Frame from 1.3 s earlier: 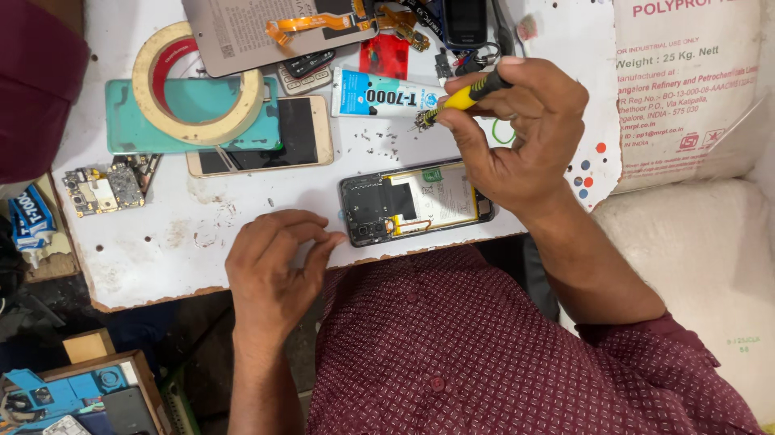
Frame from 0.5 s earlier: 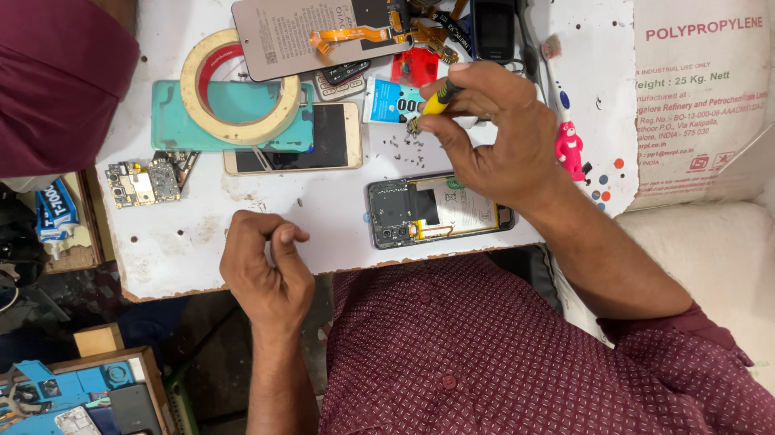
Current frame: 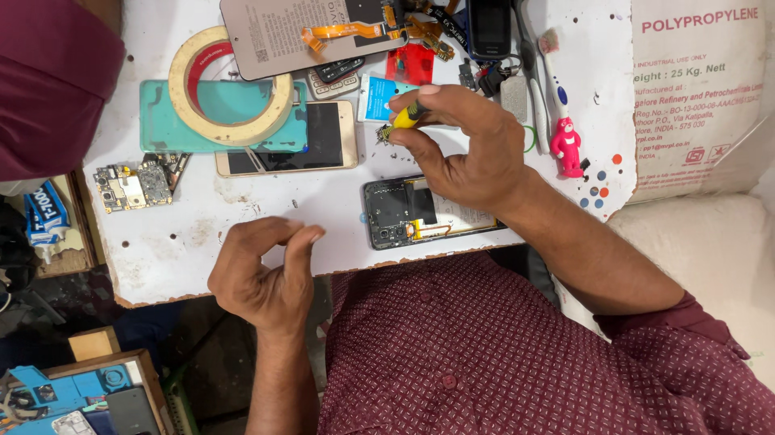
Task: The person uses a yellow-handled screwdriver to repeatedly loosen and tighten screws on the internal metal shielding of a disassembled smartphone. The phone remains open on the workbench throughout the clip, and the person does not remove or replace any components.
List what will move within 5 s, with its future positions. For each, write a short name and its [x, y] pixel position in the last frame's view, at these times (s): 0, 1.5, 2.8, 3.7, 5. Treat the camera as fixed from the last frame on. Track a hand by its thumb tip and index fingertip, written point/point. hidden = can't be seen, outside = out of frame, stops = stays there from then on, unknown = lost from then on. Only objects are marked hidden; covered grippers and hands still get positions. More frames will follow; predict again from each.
yellow and black screwdriver: [404, 120] [449, 183] [400, 174] [364, 188] [514, 68]
left hand: [314, 220]/[292, 235] [374, 199]/[368, 187] [387, 262]/[349, 178] [388, 256]/[336, 172] [389, 256]/[349, 174]
right hand: [395, 133]/[428, 89] [448, 194]/[503, 164] [403, 190]/[426, 147] [363, 198]/[392, 138] [492, 82]/[584, 24]

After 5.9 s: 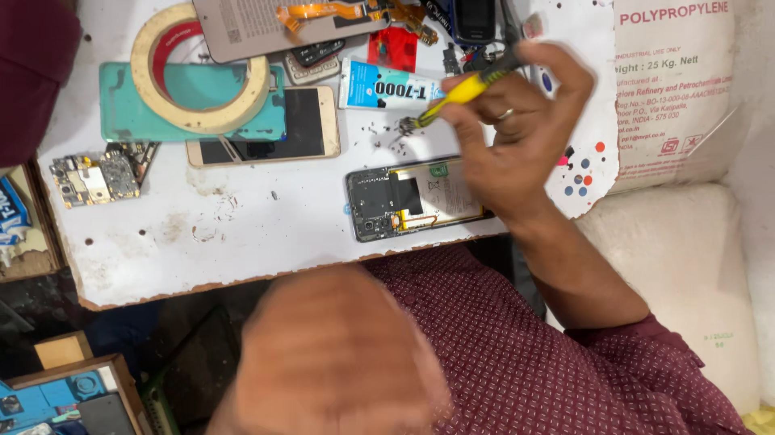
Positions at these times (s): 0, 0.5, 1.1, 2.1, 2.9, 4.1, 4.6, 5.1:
yellow and black screwdriver: [463, 92] [454, 102] [484, 141] [450, 174] [392, 155] [385, 147] [376, 154] [368, 159]
left hand: [384, 294]/[365, 265] [397, 186]/[385, 170] [386, 182]/[377, 172] [379, 191]/[372, 182] [370, 253]/[335, 172] [368, 256]/[334, 169] stops
right hand: [446, 102]/[523, 46] [463, 100]/[494, 54] [469, 158]/[564, 104] [426, 188]/[510, 150] [383, 174]/[418, 124] [363, 184]/[405, 119] [356, 195]/[380, 127] [352, 202]/[368, 132]

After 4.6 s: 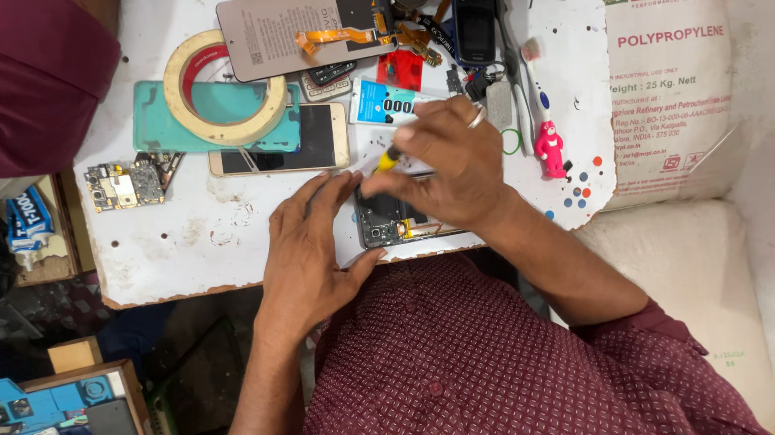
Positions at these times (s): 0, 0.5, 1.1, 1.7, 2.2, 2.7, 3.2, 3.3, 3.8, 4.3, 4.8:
yellow and black screwdriver: [389, 160] [381, 164] [481, 97] [457, 131] [460, 121] [419, 118] [496, 94] [490, 99] [482, 108] [517, 130] [516, 154]
left hand: [380, 256]/[346, 175] [379, 253]/[344, 173] [379, 258]/[348, 175] [335, 215]/[329, 224] [338, 225]/[318, 223] [289, 226]/[295, 241] [307, 212]/[290, 218] [311, 209]/[300, 214] [314, 216]/[296, 227] [399, 202]/[377, 182] [419, 188]/[416, 178]
right hand: [369, 198]/[393, 135] [365, 205]/[383, 138] [467, 109]/[538, 62] [445, 143]/[495, 102] [449, 131]/[502, 85] [408, 124]/[455, 80] [484, 98]/[546, 61] [480, 107]/[540, 69] [471, 113]/[527, 75] [519, 132]/[590, 100] [519, 162]/[585, 131]

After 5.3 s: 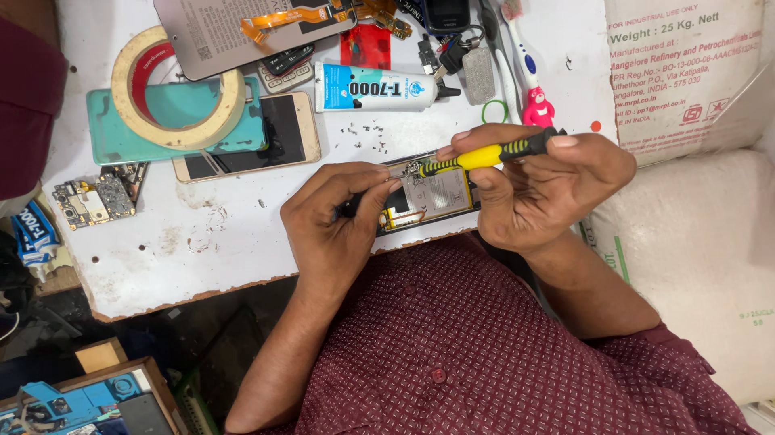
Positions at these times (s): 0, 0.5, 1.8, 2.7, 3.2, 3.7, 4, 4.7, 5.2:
yellow and black screwdriver: [478, 158] [491, 167] [510, 175] [508, 178] [563, 206] [589, 183] [550, 177] [529, 178] [510, 173]
left hand: [392, 183]/[383, 177] [399, 186]/[391, 178] [418, 207]/[415, 199] [410, 213]/[415, 197] [453, 210]/[459, 197] [450, 246]/[454, 170] [459, 252]/[457, 185] stops
right hand: [485, 161]/[539, 140] [491, 178]/[558, 152] [500, 185]/[595, 142] [484, 181]/[586, 153] [517, 208]/[656, 182] [547, 192]/[678, 181] [517, 187]/[613, 167] [498, 191]/[566, 159] [489, 190]/[536, 152]

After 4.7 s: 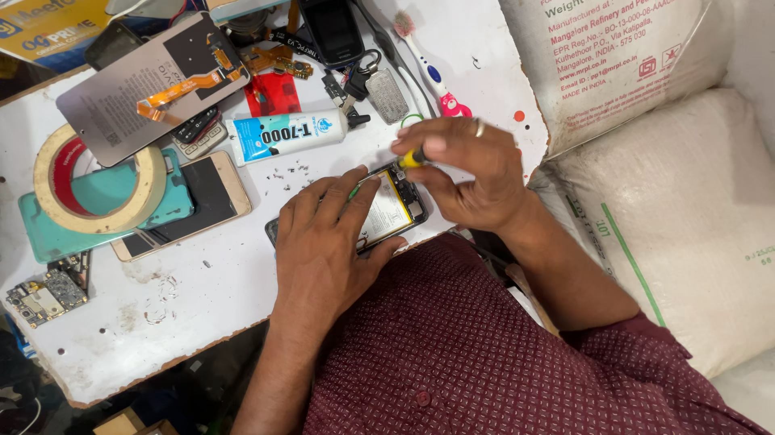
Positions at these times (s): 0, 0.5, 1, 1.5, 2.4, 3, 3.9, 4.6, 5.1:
yellow and black screwdriver: [413, 157] [397, 156] [401, 147] [401, 152] [326, 158] [321, 118] [349, 173] [347, 195] [349, 195]
left hand: [396, 245]/[373, 180] [393, 244]/[372, 183] [394, 245]/[372, 185] [394, 244]/[370, 184] [355, 309]/[340, 294] [253, 249]/[228, 239] [294, 212]/[284, 208] [308, 209]/[300, 208] [313, 209]/[304, 207]
right hand: [397, 176]/[430, 131] [391, 177]/[405, 130] [383, 173]/[410, 106] [380, 177]/[398, 125] [327, 180]/[344, 132] [315, 128]/[362, 69] [359, 190]/[415, 128] [349, 211]/[403, 166] [353, 216]/[398, 173]

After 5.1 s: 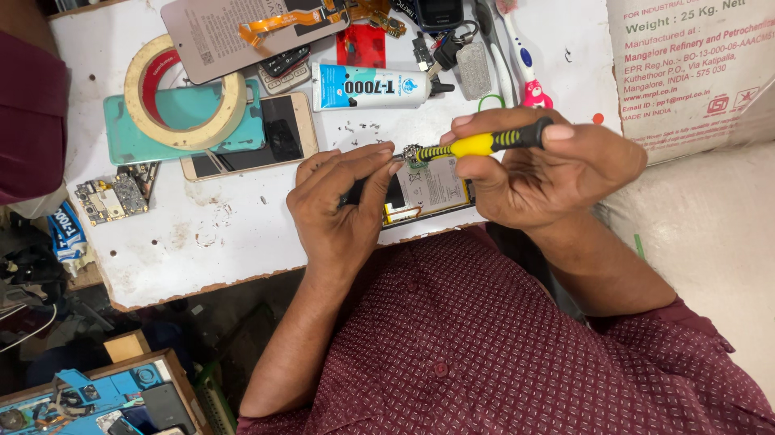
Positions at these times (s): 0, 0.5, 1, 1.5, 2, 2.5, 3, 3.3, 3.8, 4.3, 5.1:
yellow and black screwdriver: [472, 145] [455, 148] [419, 178] [400, 185] [516, 136] [556, 151] [564, 157] [556, 154] [561, 149] [554, 151] [535, 145]
left hand: [396, 166]/[388, 162] [398, 188]/[367, 145] [361, 263]/[305, 186] [363, 261]/[311, 166] [331, 269]/[312, 227] [353, 255]/[321, 185] [365, 242]/[339, 172] [367, 235]/[339, 186] [367, 246]/[338, 174] [360, 252]/[334, 181] [361, 246]/[338, 177]
right hand: [464, 169]/[539, 127] [437, 170]/[531, 120] [411, 191]/[468, 156] [398, 199]/[434, 157] [501, 141]/[590, 115] [537, 157]/[654, 132] [552, 161]/[646, 141] [542, 161]/[627, 142] [545, 153]/[634, 136] [539, 155]/[623, 133] [521, 156]/[594, 134]

